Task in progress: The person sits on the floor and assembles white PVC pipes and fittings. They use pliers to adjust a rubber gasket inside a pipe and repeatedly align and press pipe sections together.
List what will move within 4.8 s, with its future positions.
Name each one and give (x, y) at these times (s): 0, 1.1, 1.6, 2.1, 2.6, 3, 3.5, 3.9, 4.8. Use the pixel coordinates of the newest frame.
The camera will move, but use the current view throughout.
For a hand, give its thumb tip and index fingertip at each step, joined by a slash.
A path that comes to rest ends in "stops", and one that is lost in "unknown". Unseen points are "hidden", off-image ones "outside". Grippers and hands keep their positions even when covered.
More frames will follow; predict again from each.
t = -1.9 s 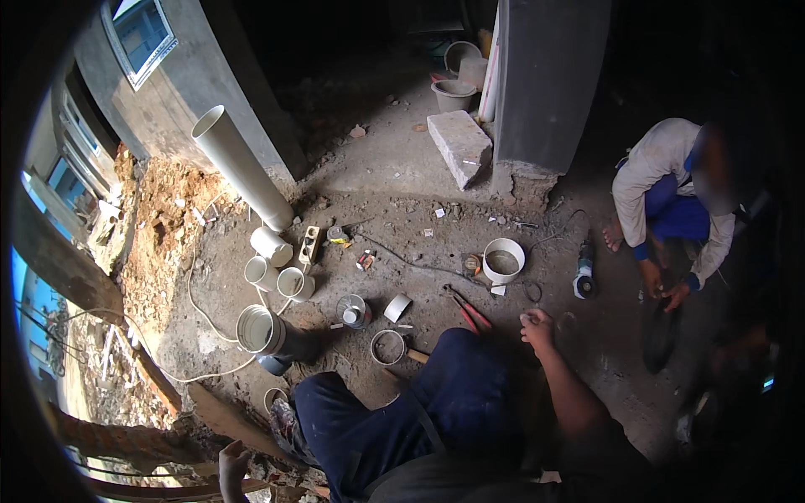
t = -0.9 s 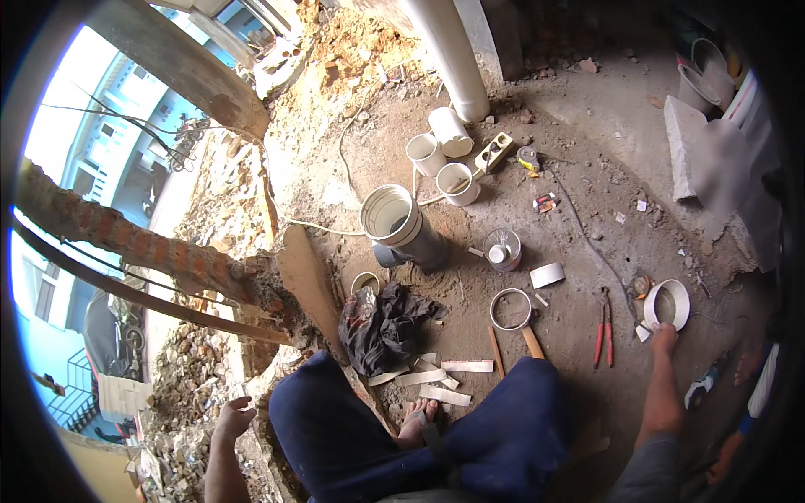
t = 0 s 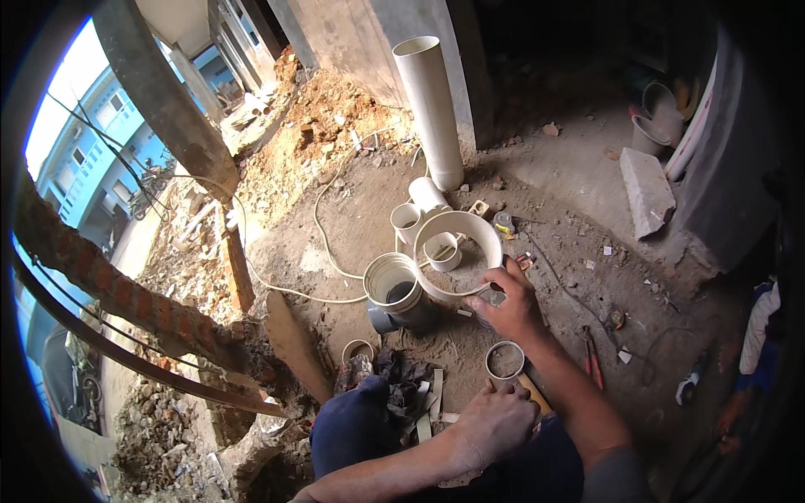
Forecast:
wide white PVC pipe sleeve: (458, 255) (378, 269) (380, 269) (381, 271) (382, 270) (382, 270) (382, 270) (382, 270) (384, 262)
left hand: (519, 428)/(522, 411) (509, 452)/(514, 446) (513, 453)/(523, 450) (488, 454)/(506, 448) (491, 458)/(506, 455) (502, 453)/(512, 453) (509, 436)/(512, 429) (357, 259)/(352, 245) (361, 251)/(363, 254)
right hand: (474, 303)/(488, 281) (399, 307)/(408, 291) (400, 307)/(407, 290) (407, 324)/(415, 283) (595, 470)/(601, 469) outside outside (580, 375)/(577, 378) (483, 414)/(495, 402)

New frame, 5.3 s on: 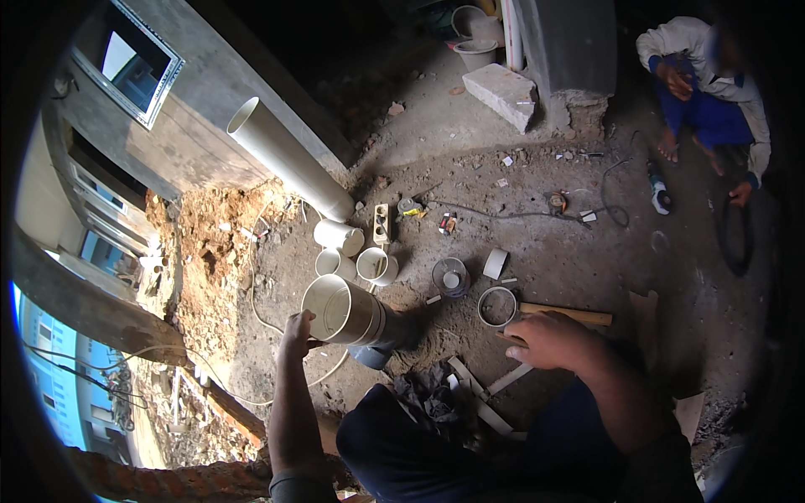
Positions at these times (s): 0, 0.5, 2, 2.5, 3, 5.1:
wide white PVC pipe sleeve: (337, 311) (333, 309) (519, 413) stops
gray PVC tee with white socket: (384, 333) (384, 333) (376, 322) (412, 341) (430, 333) (420, 329)
left hand: (312, 312)/(318, 316) (306, 311)/(312, 314) (358, 335)/(359, 333) (390, 338)/(393, 326) (404, 333)/(401, 322) (402, 322)/(396, 311)
right hand: (511, 353)/(511, 337) (510, 349)/(512, 335) (533, 336)/(535, 308) (459, 354)/(461, 328) (463, 336)/(470, 333) (452, 322)/(453, 318)

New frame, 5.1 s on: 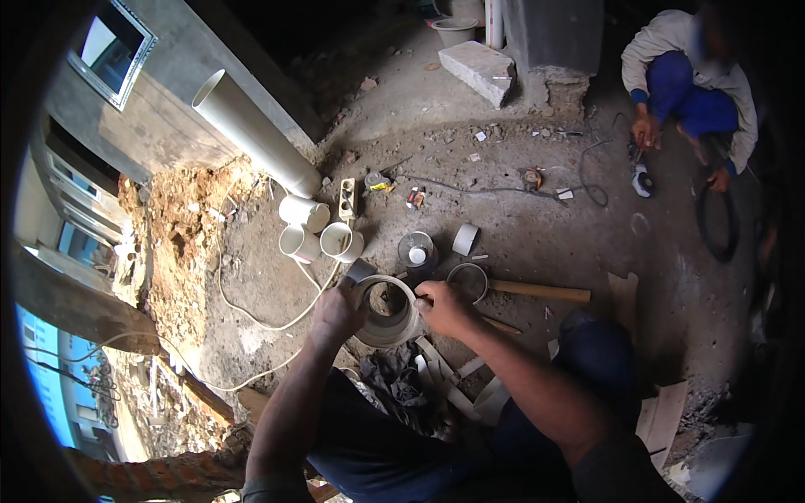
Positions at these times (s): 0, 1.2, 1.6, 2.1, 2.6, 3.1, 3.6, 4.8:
gray PVC tee with white socket: (382, 309) (369, 292) (362, 297) (354, 302) stops
thin white PVC ring: hidden hidden hidden (339, 382) (350, 386) (321, 386) (272, 334) (320, 294)
left hand: (363, 302)/(356, 289) (345, 282)/(347, 287) (309, 281)/(314, 285) (302, 336)/(302, 329) (340, 399)/(338, 405) (310, 393)/(310, 400) (260, 351)/(261, 345) (293, 297)/(296, 277)
right hand: (416, 302)/(417, 297) (421, 287)/(421, 267) (413, 273)/(409, 264) (471, 298)/(467, 282) (506, 321)/(502, 309) (468, 329)/(464, 319) (315, 344)/(321, 308) (323, 259)/(327, 254)

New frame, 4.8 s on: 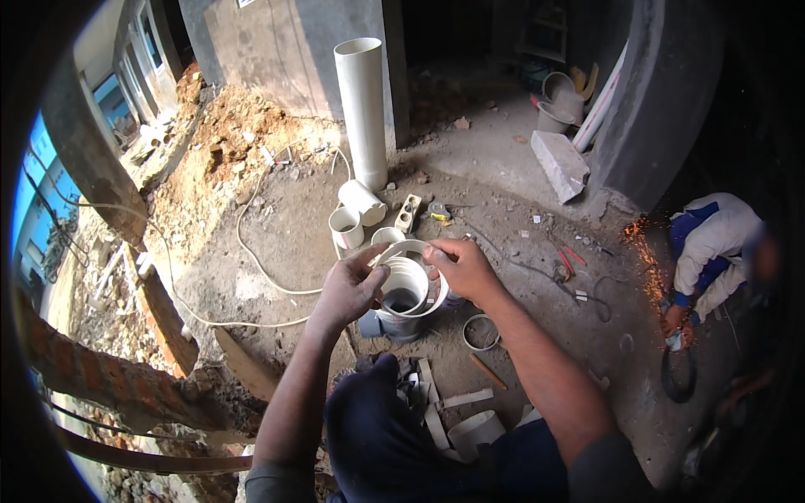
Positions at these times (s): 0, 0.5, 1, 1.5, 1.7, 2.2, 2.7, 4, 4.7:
left hand: (382, 269)/(386, 253) (371, 295)/(369, 270) (376, 296)/(369, 277) (380, 295)/(371, 276) (389, 292)/(380, 273) (385, 284)/(381, 262) (383, 301)/(371, 278) (377, 307)/(379, 296) (373, 303)/(376, 303)
right hand: (426, 252)/(423, 249) (412, 253)/(413, 250) (414, 251)/(414, 252) (413, 250)/(413, 251) (415, 253)/(413, 250) (397, 259)/(397, 247) (409, 236)/(420, 242) (396, 249)/(406, 253) (396, 249)/(409, 255)

